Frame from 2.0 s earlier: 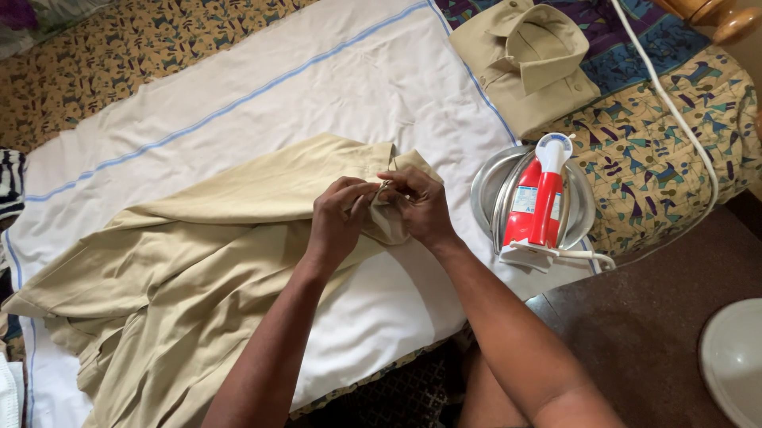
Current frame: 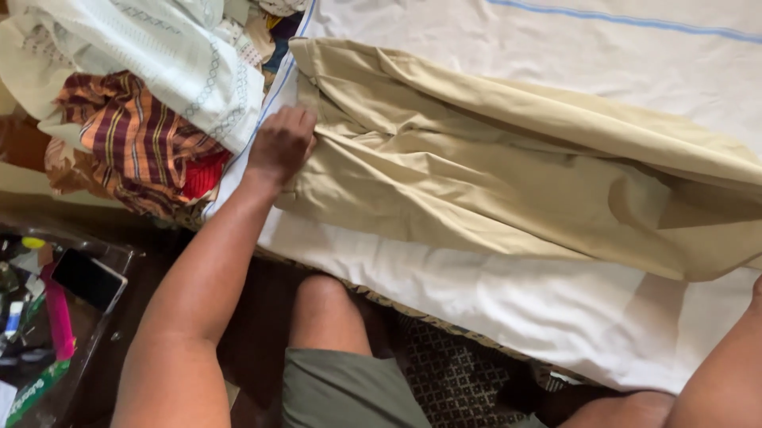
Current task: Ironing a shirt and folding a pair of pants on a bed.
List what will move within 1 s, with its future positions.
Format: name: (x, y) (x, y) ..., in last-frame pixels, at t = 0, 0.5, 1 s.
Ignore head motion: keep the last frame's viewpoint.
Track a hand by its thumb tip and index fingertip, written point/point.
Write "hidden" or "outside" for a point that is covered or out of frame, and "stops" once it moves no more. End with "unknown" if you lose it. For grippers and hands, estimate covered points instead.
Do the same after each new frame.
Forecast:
long khaki garment: (524, 172) (532, 168) (542, 157)
left hand: (308, 136)/(307, 123) (342, 101)/(341, 95) (320, 98)/(321, 89)

